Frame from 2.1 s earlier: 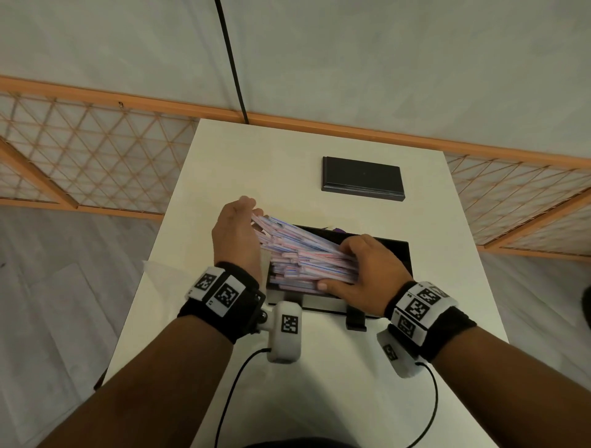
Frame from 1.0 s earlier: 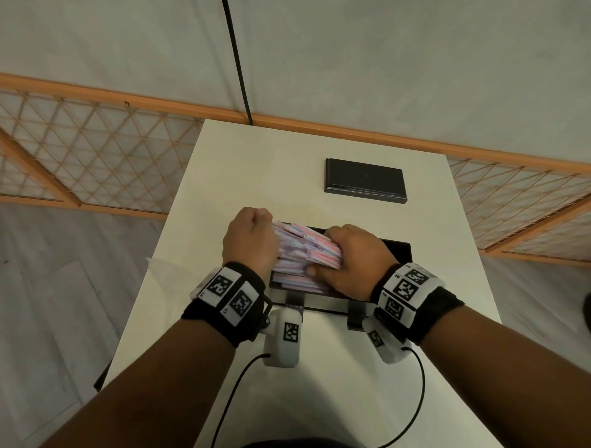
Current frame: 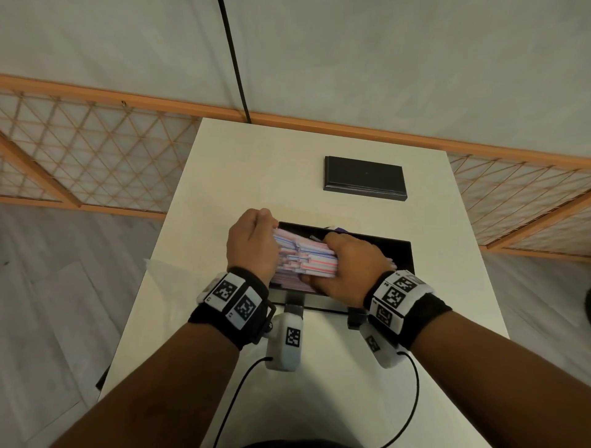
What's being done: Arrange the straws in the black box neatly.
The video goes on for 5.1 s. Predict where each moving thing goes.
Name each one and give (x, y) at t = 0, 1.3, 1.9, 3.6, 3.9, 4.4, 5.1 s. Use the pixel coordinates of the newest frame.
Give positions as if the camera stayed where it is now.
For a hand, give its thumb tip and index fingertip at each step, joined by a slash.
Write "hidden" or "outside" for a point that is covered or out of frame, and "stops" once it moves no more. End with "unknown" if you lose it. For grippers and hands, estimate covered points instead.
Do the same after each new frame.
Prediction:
bundle of striped straws: (307, 257) (312, 260) (316, 260) (337, 263) (339, 265) (338, 269) (325, 269)
left hand: (261, 213)/(273, 229) (265, 206)/(269, 227) (287, 203)/(269, 206) (337, 218)/(323, 224) (333, 212)/(321, 228) (330, 221)/(320, 225) (306, 233)/(310, 239)
right hand: (301, 277)/(321, 256) (312, 283)/(329, 266) (309, 283)/(329, 266) (332, 309)/(334, 258) (335, 310)/(334, 263) (334, 308)/(346, 253) (321, 306)/(336, 252)

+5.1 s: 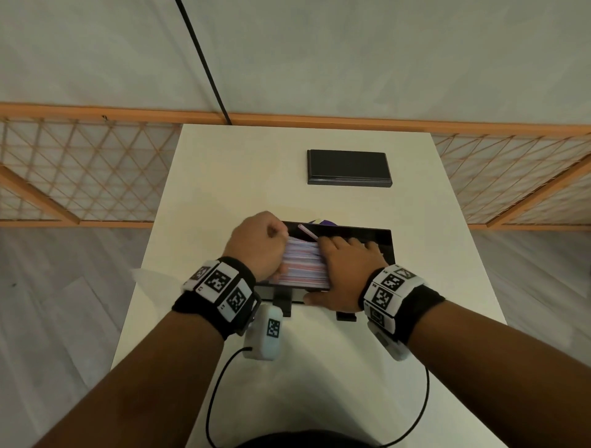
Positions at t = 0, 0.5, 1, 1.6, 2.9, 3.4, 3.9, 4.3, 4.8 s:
bundle of striped straws: (305, 262) (315, 270) (319, 269) (304, 262) (303, 262) (304, 257) (317, 264) (305, 266) (300, 267)
left hand: (282, 229)/(287, 235) (314, 229)/(309, 224) (316, 226)/(310, 221) (268, 236)/(273, 237) (253, 196)/(272, 218) (313, 217)/(301, 243) (315, 226)/(304, 241) (265, 206)/(264, 200) (227, 211)/(241, 212)
right hand: (303, 299)/(317, 245) (309, 300)/(317, 243) (311, 299)/(317, 244) (313, 300)/(318, 245) (319, 304)/(311, 259) (331, 277)/(319, 257) (330, 286)/(324, 267) (326, 309)/(315, 261) (316, 308)/(319, 271)

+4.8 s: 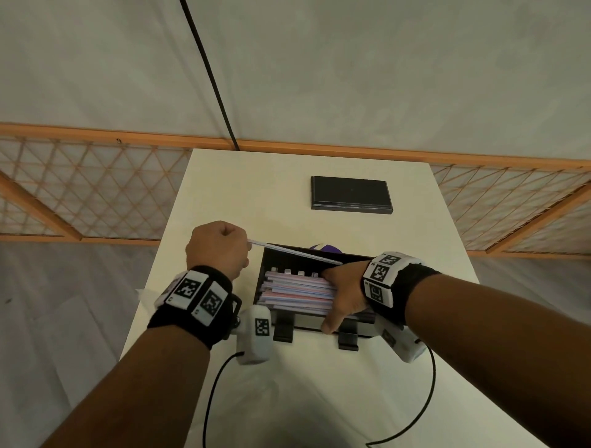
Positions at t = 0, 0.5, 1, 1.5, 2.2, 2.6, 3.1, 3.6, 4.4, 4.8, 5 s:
bundle of striped straws: (305, 292) (320, 288) (332, 296) (325, 300) (322, 297) (334, 309) (333, 313) (333, 313) (330, 310) stops
open black box: (323, 291) (325, 290) (327, 292) (324, 293) (324, 295) (330, 305) (331, 308) stops
left hand: (235, 236)/(249, 237) (300, 254)/(288, 258) (332, 282)/(302, 270) (317, 287)/(300, 281) (320, 329)/(308, 275) (322, 343)/(323, 304) (325, 347)/(322, 302) (324, 345)/(318, 302) (314, 347)/(313, 305) stops
right hand: (320, 334)/(323, 297) (328, 323)/(326, 277) (338, 341)/(337, 284) (334, 347)/(324, 285) (334, 341)/(337, 292) (343, 357)/(347, 310) (336, 357)/(339, 309) (338, 358)/(343, 315) stops

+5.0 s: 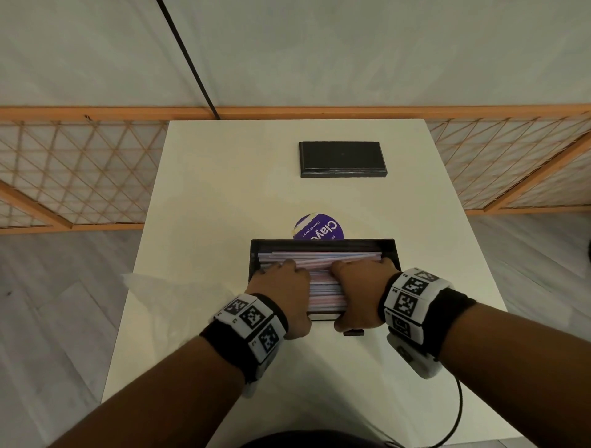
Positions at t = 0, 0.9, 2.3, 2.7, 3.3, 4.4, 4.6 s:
left hand: (307, 317)/(303, 278) (309, 317)/(306, 293) (310, 322)/(307, 289) (308, 317)/(307, 284) (308, 322)/(307, 290) (308, 323)/(304, 299) (308, 320)/(305, 295)
right hand: (334, 326)/(336, 288) (328, 327)/(334, 298) (331, 330)/(337, 298) (331, 324)/(333, 291) (334, 321)/(341, 297) (336, 325)/(342, 305) (335, 322)/(338, 292)

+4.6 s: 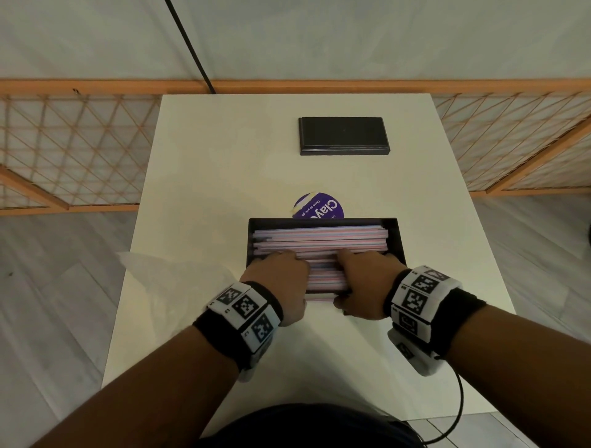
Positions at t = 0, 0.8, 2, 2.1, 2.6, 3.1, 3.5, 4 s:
left hand: (307, 298)/(304, 273) (307, 300)/(303, 273) (310, 291)/(300, 293) (311, 289)/(301, 290) (333, 303)/(303, 228) (323, 290)/(286, 207) (323, 290)/(286, 209) (299, 298)/(284, 252)
right hand: (334, 300)/(338, 270) (335, 309)/(341, 283) (346, 294)/(351, 300) (346, 294)/(351, 300) (326, 306)/(337, 259) (308, 310)/(315, 235) (308, 311)/(302, 247) (329, 300)/(331, 254)

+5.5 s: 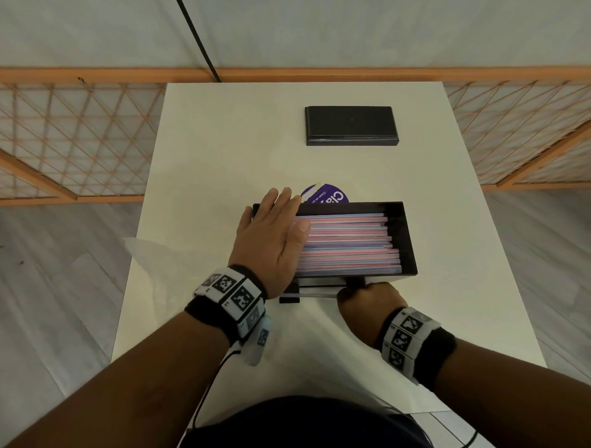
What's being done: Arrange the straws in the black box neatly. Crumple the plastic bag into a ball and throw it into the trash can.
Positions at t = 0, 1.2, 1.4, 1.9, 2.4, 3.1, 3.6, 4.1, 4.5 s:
bundle of striped straws: (339, 245) (331, 231) (336, 201) (329, 233) (325, 235) (323, 234) stops
open black box: (332, 247) (330, 235) (337, 200) (330, 234) stops
clear plastic bag: (175, 274) (175, 274) (175, 274) (175, 274) (175, 274) (175, 274) (175, 274) (175, 274) (220, 308)
left hand: (301, 221)/(298, 195) (261, 183)/(273, 207) (245, 169)/(272, 189) (270, 186)/(269, 211) (286, 179)/(296, 210) (312, 199)/(310, 233) (315, 200)/(312, 237) (274, 161)/(274, 191) (216, 297)/(205, 295)
right hand: (370, 318)/(366, 314) (404, 221)/(410, 239) (422, 197)/(429, 215) (399, 227)/(404, 240) (341, 221)/(346, 229) (335, 214)/(336, 226) (336, 210)/(328, 214) (356, 195)/(351, 199) (379, 149)/(376, 162)

